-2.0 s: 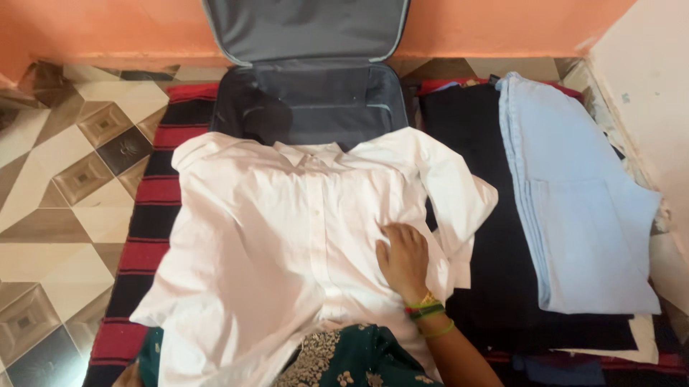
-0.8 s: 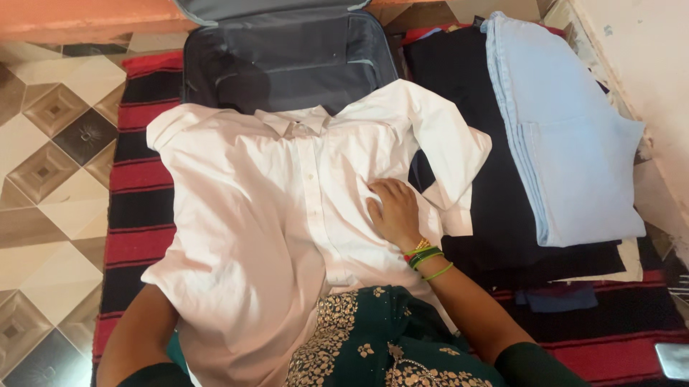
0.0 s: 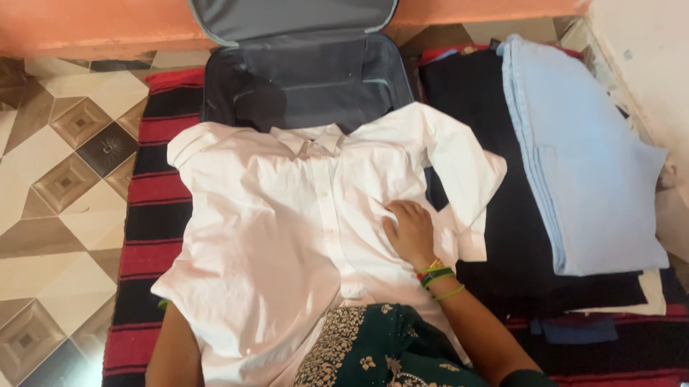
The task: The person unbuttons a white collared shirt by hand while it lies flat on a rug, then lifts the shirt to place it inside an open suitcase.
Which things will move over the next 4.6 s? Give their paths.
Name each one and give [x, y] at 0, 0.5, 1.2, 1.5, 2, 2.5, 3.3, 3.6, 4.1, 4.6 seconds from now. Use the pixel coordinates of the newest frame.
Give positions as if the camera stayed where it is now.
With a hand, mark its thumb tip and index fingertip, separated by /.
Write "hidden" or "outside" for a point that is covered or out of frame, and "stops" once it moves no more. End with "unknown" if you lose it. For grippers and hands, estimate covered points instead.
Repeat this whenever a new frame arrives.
left hand: [223, 231]/[226, 226] [214, 228]/[218, 223] [250, 207]/[251, 200] [253, 206]/[255, 199] [196, 231]/[197, 223] [166, 258]/[171, 240] [148, 337]/[156, 318] [251, 251]/[254, 221] [326, 220]/[328, 213] [333, 220]/[330, 220]
right hand: [385, 219]/[387, 207] [376, 214]/[379, 203] [377, 223]/[378, 211] [375, 225]/[377, 211] [384, 215]/[384, 207] [401, 201]/[402, 202] [431, 232]/[432, 233] [375, 212]/[377, 200] [345, 211]/[343, 209] [336, 218]/[337, 216]

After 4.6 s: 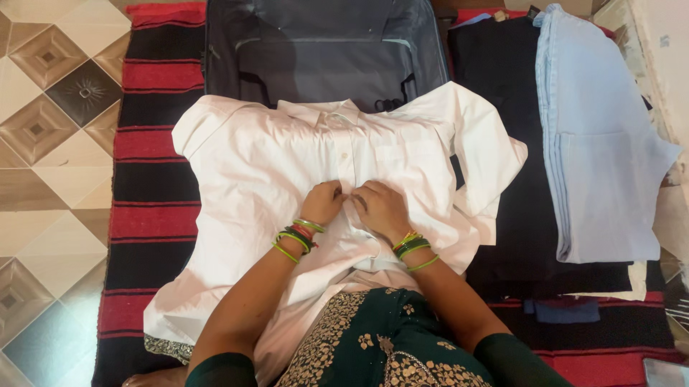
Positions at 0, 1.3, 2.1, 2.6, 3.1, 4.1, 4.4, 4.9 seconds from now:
left hand: [344, 195]/[340, 194] [345, 204]/[337, 202] [346, 207]/[336, 208] [350, 208]/[339, 209] [351, 271]/[349, 233] [341, 171]/[343, 178] [345, 178]/[339, 173] [347, 180]/[344, 183]
right hand: [355, 199]/[355, 196] [355, 203]/[357, 202] [354, 205]/[356, 204] [354, 204]/[351, 188] [361, 242]/[358, 218] [363, 177]/[361, 173] [359, 180]/[354, 174] [352, 185]/[354, 179]

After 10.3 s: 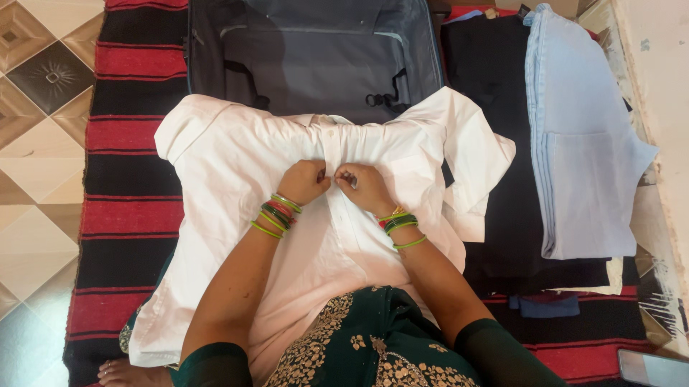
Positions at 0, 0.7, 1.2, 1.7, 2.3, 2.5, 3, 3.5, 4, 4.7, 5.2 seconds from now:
left hand: [328, 181]/[321, 178] [327, 181]/[319, 178] [326, 181]/[320, 178] [328, 182]/[320, 179] [328, 183]/[321, 179] [329, 182]/[321, 180] [328, 182]/[323, 179] [328, 184]/[322, 180] [333, 210]/[327, 200] [335, 215]/[327, 206] [338, 222]/[331, 213]
right hand: [337, 181]/[338, 180] [337, 182]/[338, 180] [335, 183]/[338, 181] [337, 184]/[339, 183] [335, 184]/[339, 182] [335, 183]/[339, 182] [336, 182]/[338, 181] [340, 177]/[342, 175] [343, 195]/[342, 179] [342, 205]/[342, 194] [345, 212]/[343, 200]

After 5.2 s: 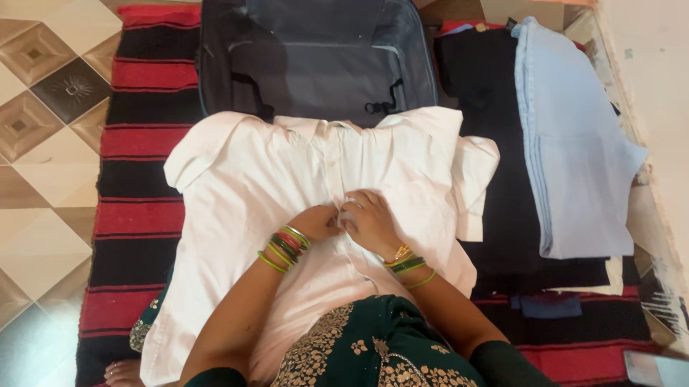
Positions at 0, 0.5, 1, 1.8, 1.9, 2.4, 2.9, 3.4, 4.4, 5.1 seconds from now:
white collared shirt: [323, 224] [325, 219] [322, 208] stops
left hand: [340, 232]/[333, 223] [343, 236]/[336, 227] [326, 166]/[321, 167] [325, 173]/[318, 176] stops
right hand: [347, 221]/[345, 209] [324, 171]/[335, 162] [330, 178]/[332, 176] stops

